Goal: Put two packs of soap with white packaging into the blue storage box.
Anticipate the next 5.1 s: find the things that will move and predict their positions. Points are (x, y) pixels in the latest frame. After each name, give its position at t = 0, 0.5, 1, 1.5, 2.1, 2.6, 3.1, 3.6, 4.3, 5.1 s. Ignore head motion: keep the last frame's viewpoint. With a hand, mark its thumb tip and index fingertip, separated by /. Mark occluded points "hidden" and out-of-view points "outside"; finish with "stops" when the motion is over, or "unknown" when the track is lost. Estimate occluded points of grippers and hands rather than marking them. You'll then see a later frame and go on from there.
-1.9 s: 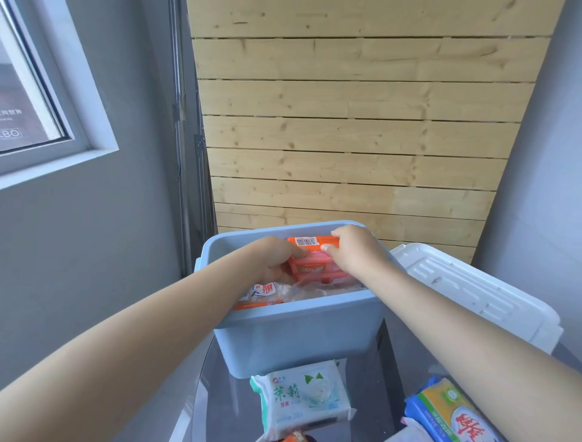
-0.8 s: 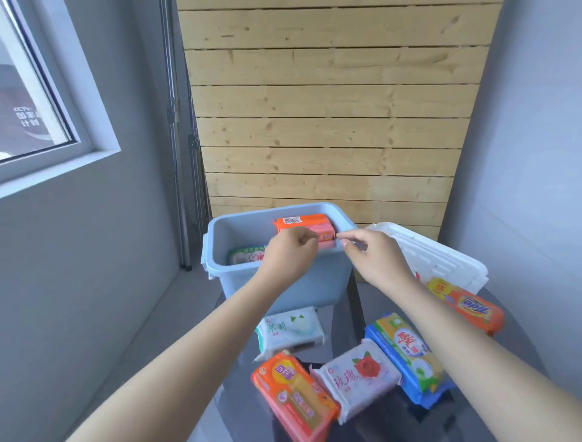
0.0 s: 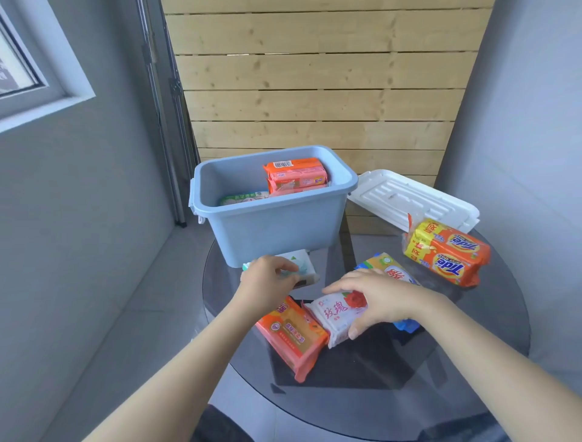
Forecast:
white and green jasmine soap pack: (293, 267) (288, 267) (314, 268) (322, 291) (325, 296) (322, 296) (335, 249) (270, 175) (242, 197) (245, 202)
white rose soap pack: (341, 312) (347, 283) (368, 265) (340, 269) (332, 269) (324, 272) (336, 217) (274, 147) (245, 174) (247, 181)
left hand: (295, 271)/(297, 265) (290, 277)/(276, 252) (312, 285)/(303, 247) (323, 301)/(313, 241) (309, 250)/(296, 248) (306, 257)/(307, 272) (312, 198)/(305, 225) (255, 132)/(243, 149) (232, 173)/(231, 188) (243, 184)/(232, 183)
right hand: (345, 334)/(322, 288) (335, 298)/(330, 258) (357, 277)/(360, 235) (329, 282)/(332, 240) (354, 256)/(359, 238) (344, 266)/(344, 276) (359, 213)/(353, 220) (293, 140)/(295, 155) (253, 169)/(266, 173) (252, 174)/(247, 167)

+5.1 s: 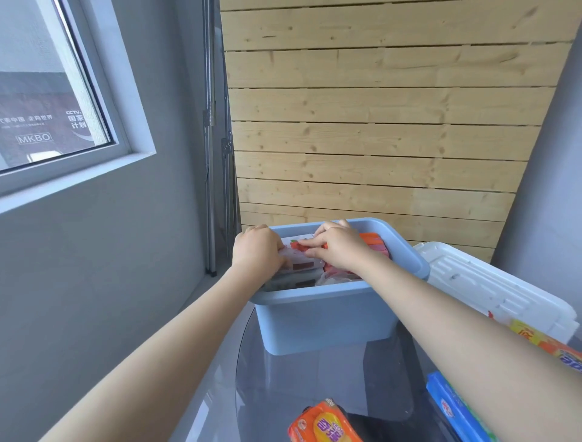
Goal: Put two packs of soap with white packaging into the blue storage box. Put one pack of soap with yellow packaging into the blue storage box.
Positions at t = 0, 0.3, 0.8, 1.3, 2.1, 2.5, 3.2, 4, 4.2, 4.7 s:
white and green jasmine soap pack: (294, 279) (304, 277) (302, 288) hidden hidden hidden hidden hidden hidden hidden
yellow and orange Tide soap pack: (546, 344) (546, 344) (546, 344) (527, 359) (535, 370) (442, 334) (307, 265) (301, 275) (304, 274) (307, 277)
left hand: (293, 258)/(281, 255) (310, 251)/(303, 247) (449, 346)/(448, 348) (491, 374)/(483, 368) (506, 353)/(491, 321) (420, 313)/(412, 269) (293, 255)/(296, 240) (290, 262)/(303, 258) (300, 258)/(311, 254) (308, 263)/(313, 266)
right hand: (303, 247)/(296, 238) (333, 248)/(328, 238) (462, 353)/(449, 340) (535, 376)/(537, 332) (540, 373)/(538, 329) (451, 342)/(451, 301) (308, 266)/(298, 241) (308, 272)/(304, 256) (306, 270)/(303, 257) (312, 278)/(307, 267)

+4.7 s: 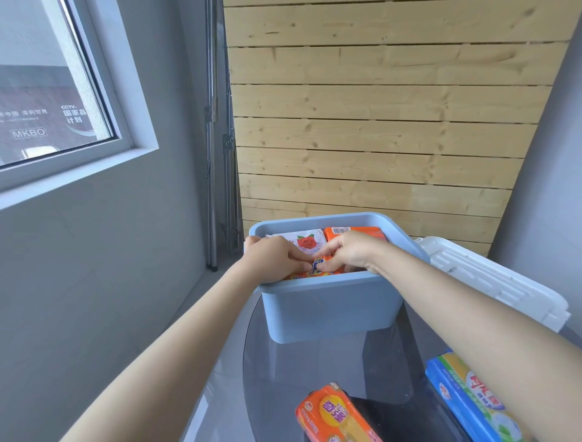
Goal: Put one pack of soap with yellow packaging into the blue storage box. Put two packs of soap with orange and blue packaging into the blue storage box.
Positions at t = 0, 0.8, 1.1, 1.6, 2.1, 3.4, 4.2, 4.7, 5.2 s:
orange soap pack with purple logo: (336, 416) (336, 416) (336, 416) outside (435, 390) (458, 375) (370, 233) (364, 257) (362, 255)
blue and yellow soap pack: (475, 401) (475, 401) (475, 401) (475, 401) (475, 401) (436, 401) (370, 260) hidden hidden
left hand: (313, 255)/(316, 257) (331, 289)/(342, 284) (340, 365)/(344, 353) (334, 403)/(320, 394) (422, 347)/(407, 341) (441, 341)/(432, 334) (356, 225)/(338, 222) (362, 250)/(335, 254) (362, 249)/(351, 235)
right hand: (316, 269)/(311, 259) (358, 299)/(355, 288) (374, 411)/(375, 399) outside (478, 412)/(485, 412) (492, 399)/(486, 389) (390, 209)/(396, 204) (373, 238)/(370, 231) (378, 236)/(371, 232)

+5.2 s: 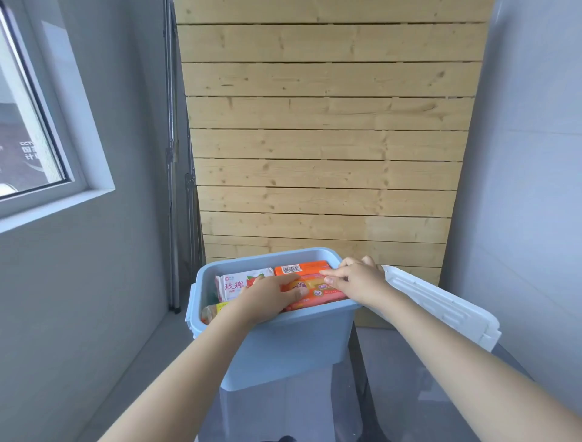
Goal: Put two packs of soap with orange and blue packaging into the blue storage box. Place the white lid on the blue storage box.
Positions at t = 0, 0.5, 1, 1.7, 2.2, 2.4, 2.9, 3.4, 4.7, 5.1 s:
white plastic lid: (438, 306) (438, 306) (438, 306) (433, 308) (507, 337) (557, 370) (415, 323) (306, 296) (280, 288) (282, 287)
blue storage box: (277, 320) (277, 320) (277, 320) (277, 320) (277, 320) (277, 320) (277, 320) (277, 320) (277, 320) (282, 336)
left hand: (306, 287)/(298, 273) (313, 272)/(313, 259) (405, 312)/(414, 306) (437, 337)/(438, 331) (523, 302)/(524, 289) (562, 263)/outside (385, 229)/(381, 218) (220, 272)/(208, 282) (203, 276)/(209, 283) (207, 276)/(194, 291)
right hand: (323, 272)/(318, 268) (338, 276)/(327, 266) (439, 326)/(431, 321) (466, 348)/(463, 352) (559, 289)/(548, 292) outside (539, 227)/(539, 193) (386, 242)/(395, 241) (338, 260)/(341, 256) (338, 261)/(349, 275)

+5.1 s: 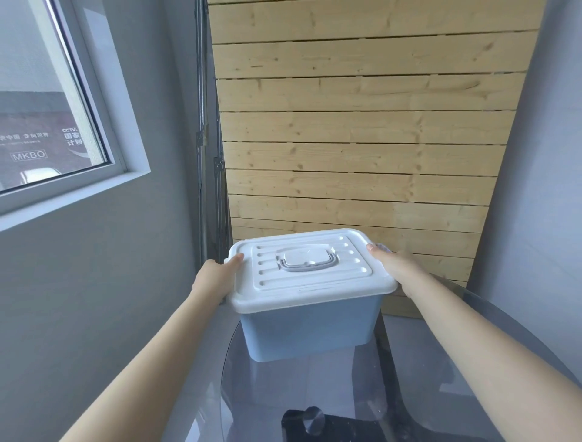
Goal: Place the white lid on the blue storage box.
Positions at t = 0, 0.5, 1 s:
white plastic lid: (310, 267) (313, 267) (360, 270)
blue storage box: (311, 313) (313, 312) (357, 316)
left hand: (239, 253)/(226, 267) (239, 263)/(233, 273) (282, 257)/(277, 261)
right hand: (367, 244)/(377, 259) (375, 253)/(391, 264) (440, 264)/(445, 281)

